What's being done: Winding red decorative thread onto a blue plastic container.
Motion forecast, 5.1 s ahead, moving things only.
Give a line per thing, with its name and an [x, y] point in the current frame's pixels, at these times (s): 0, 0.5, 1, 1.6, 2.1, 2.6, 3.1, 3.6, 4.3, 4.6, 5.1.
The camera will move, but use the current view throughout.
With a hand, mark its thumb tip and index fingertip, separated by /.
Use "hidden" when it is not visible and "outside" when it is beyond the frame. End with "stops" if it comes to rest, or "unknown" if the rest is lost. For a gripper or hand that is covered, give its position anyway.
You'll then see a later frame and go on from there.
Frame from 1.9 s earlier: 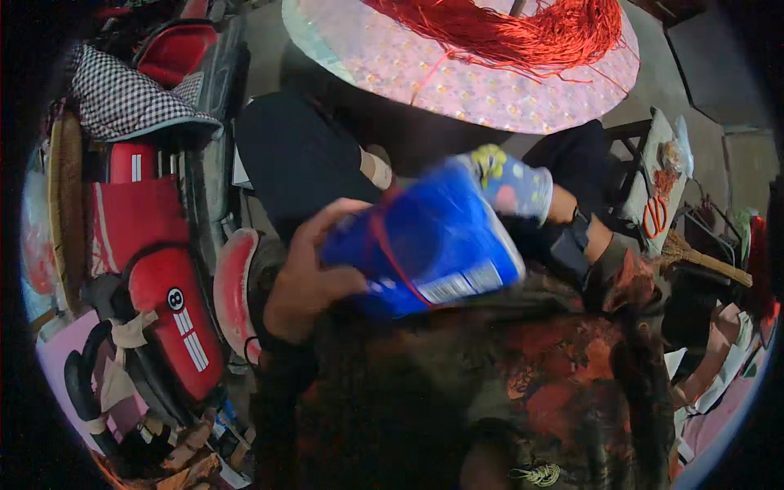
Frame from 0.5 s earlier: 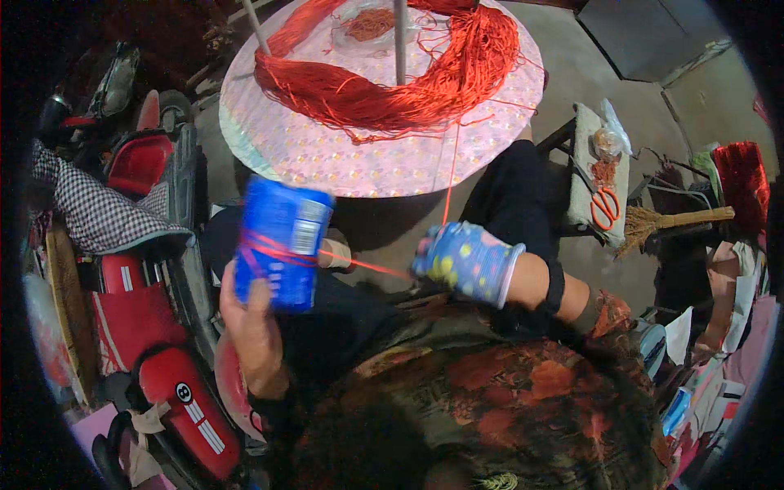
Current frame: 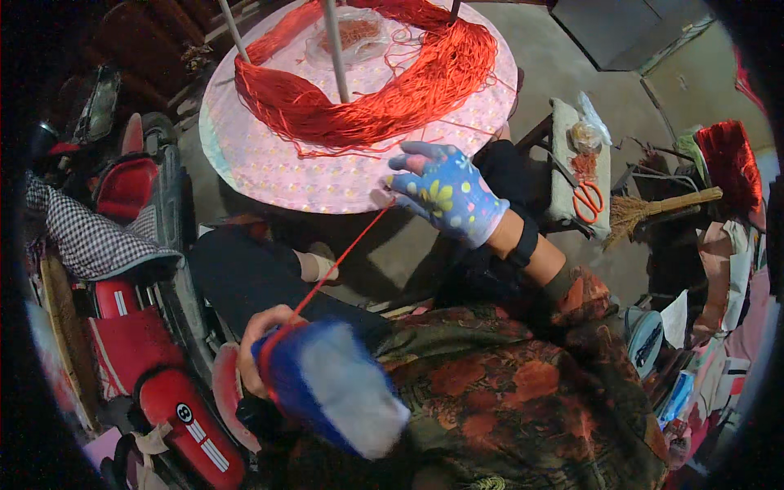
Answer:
blue plastic container: [328, 386] [378, 328] [332, 278] [355, 307] [352, 303] [309, 254] [317, 269] [300, 331] [310, 281] [360, 301] [316, 244]
skein of red thread: [358, 120] [363, 123] [344, 137] [339, 151] [331, 143] [330, 130] [349, 108] [350, 118] [339, 140] [327, 157] [334, 147]
round pink turntable with pegs: [358, 81] [358, 83] [349, 85] [338, 96] [341, 93] [341, 83] [346, 77] [341, 77] [334, 89] [329, 128] [329, 125]
left hand: [265, 335]/[303, 315] [341, 329]/[340, 296] [322, 303]/[309, 272] [331, 322]/[324, 281] [337, 316]/[329, 279] [283, 288]/[279, 255] [293, 298]/[300, 268] [275, 329]/[297, 267] [265, 283]/[306, 262] [348, 311]/[345, 274] [295, 273]/[291, 244]
right hand: [400, 205]/[392, 192] [380, 290]/[378, 278] [381, 292]/[379, 281] [381, 289]/[381, 278] [386, 294]/[388, 281] [394, 314]/[389, 306] [397, 317]/[386, 311] [394, 295]/[391, 294] [402, 273]/[399, 275] [390, 293]/[394, 275] [409, 295]/[406, 286]

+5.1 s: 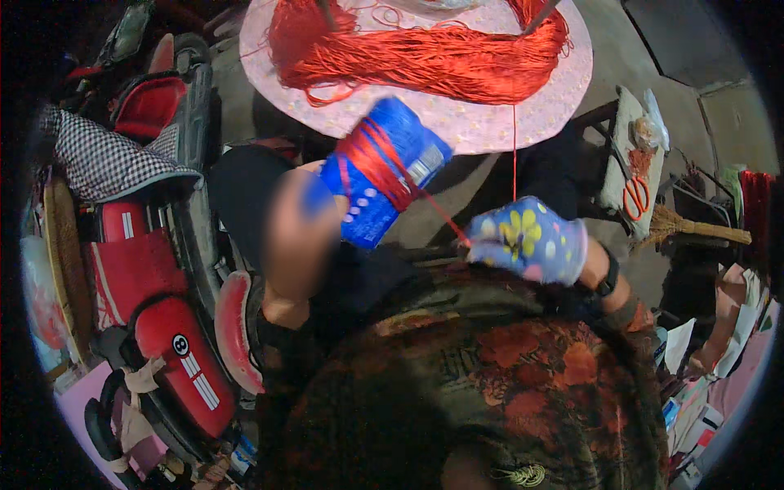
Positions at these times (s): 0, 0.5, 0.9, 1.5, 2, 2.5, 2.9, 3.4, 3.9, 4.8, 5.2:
blue plastic container: [379, 171] [370, 171] [408, 283] [422, 297] [430, 270] [399, 214] [366, 168] [350, 162] [387, 207] [438, 259] [396, 186]
skein of red thread: [416, 67] [413, 69] [418, 78] [416, 67] [409, 49] [432, 29] [431, 41] [440, 50] [424, 68] [418, 77] [410, 79]
round pink turntable with pegs: [416, 43] [417, 42] [423, 36] [426, 19] [434, 10] [439, 2] [430, 3] [429, 11] [424, 19] [422, 42] [417, 42]
left hand: [350, 201]/[344, 169] [327, 208]/[336, 179] [354, 273]/[394, 202] [384, 289]/[392, 233] [392, 276]/[401, 239] [382, 236]/[374, 200] [332, 202]/[335, 172] [298, 189]/[324, 165] [334, 229]/[352, 183] [401, 259]/[403, 216] [378, 204]/[367, 180]
right hand: [476, 247]/[471, 238] [460, 240]/[457, 233] [470, 165]/[461, 165] [465, 186]/[459, 173] [462, 219]/[456, 201] [460, 245]/[457, 229] [462, 238]/[462, 232] [467, 225]/[459, 217] [455, 218]/[449, 213] [461, 196]/[458, 185] [465, 233]/[461, 221]

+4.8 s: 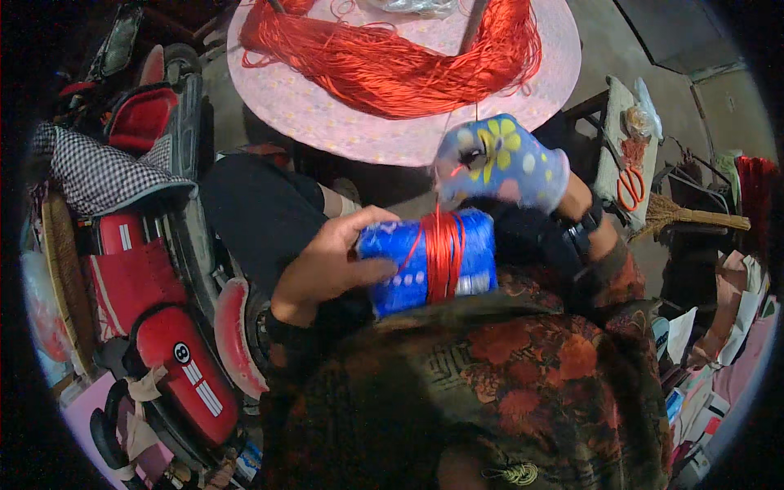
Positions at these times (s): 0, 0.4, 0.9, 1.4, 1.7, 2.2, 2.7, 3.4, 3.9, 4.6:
blue plastic container: [429, 260] [385, 188] [365, 165] [370, 211] [392, 223] [382, 199] [379, 187] [406, 239] [397, 216] [422, 275]
skein of red thread: [402, 80] [395, 82] [385, 65] [394, 54] [405, 41] [419, 52] [412, 61] [407, 64] [396, 80] [394, 65]
left hand: [391, 261]/[393, 218] [367, 207]/[357, 183] [326, 188]/[339, 165] [313, 214]/[345, 189] [374, 231]/[368, 202] [367, 217]/[357, 189] [363, 211]/[351, 183] [385, 246]/[380, 208] [387, 225]/[379, 198] [376, 264]/[388, 222]
right hand: [449, 196]/[445, 186] [454, 233]/[450, 221] [451, 223]/[442, 206] [461, 191]/[453, 189] [449, 214]/[448, 198] [455, 235]/[448, 219] [449, 237]/[454, 225] [447, 219]/[448, 207] [453, 229]/[452, 218] [450, 190]/[447, 179]

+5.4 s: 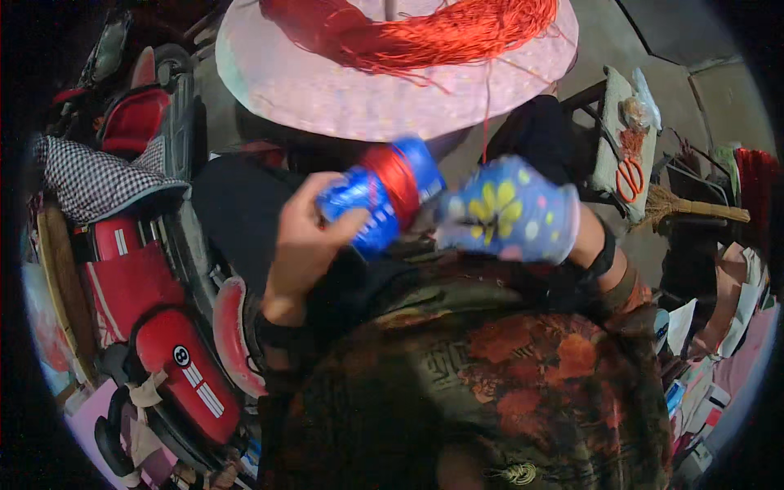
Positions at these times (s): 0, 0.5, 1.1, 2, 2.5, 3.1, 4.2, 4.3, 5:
blue plastic container: [382, 196] [380, 200] [386, 208] [377, 208] [419, 257] [342, 161] [351, 162] [351, 165] [385, 211]
skein of red thread: [410, 40] [399, 51] [399, 55] [386, 76] [385, 61] [372, 53] [295, 47] [294, 46] [392, 48]
round pink turntable with pegs: [397, 37] [395, 38] [392, 40] [391, 42] [394, 41] [385, 42] [289, 64] [289, 62] [372, 35]
left hand: [360, 217]/[350, 184] [360, 216]/[351, 185] [367, 223]/[360, 192] [307, 216]/[336, 175] [378, 263]/[383, 215] [280, 184]/[309, 151] [248, 212]/[305, 169] [262, 212]/[316, 170] [376, 223]/[362, 201]
right hand: [450, 232]/[452, 223] [449, 239]/[450, 228] [442, 228]/[449, 215] [441, 204]/[431, 198] [438, 164]/[437, 163] [475, 245]/[432, 206] [562, 302]/[534, 259] [562, 293]/[532, 249] [459, 180]/[442, 165]

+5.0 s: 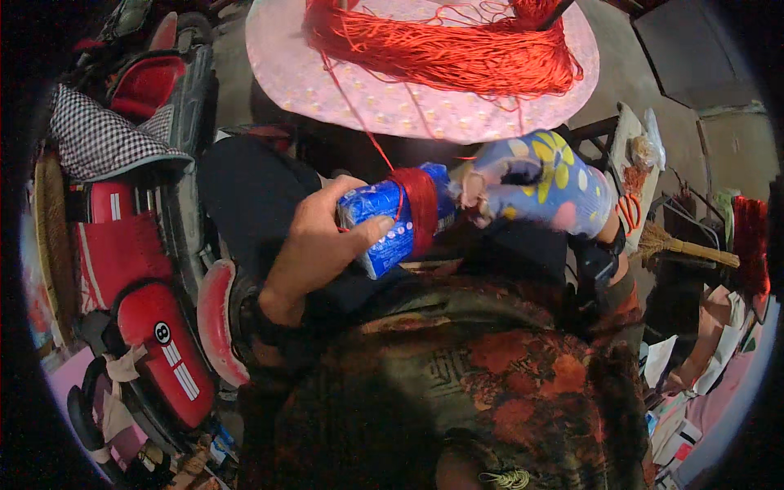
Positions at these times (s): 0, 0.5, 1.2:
blue plastic container: [399, 216] [401, 261] [299, 147]
skein of red thread: [441, 59] [433, 63] [427, 68]
left hand: [390, 226]/[377, 202] [378, 279]/[380, 235] [246, 189]/[263, 154]
right hand: [484, 197]/[468, 180] [471, 186]/[458, 178] [443, 254]/[426, 241]

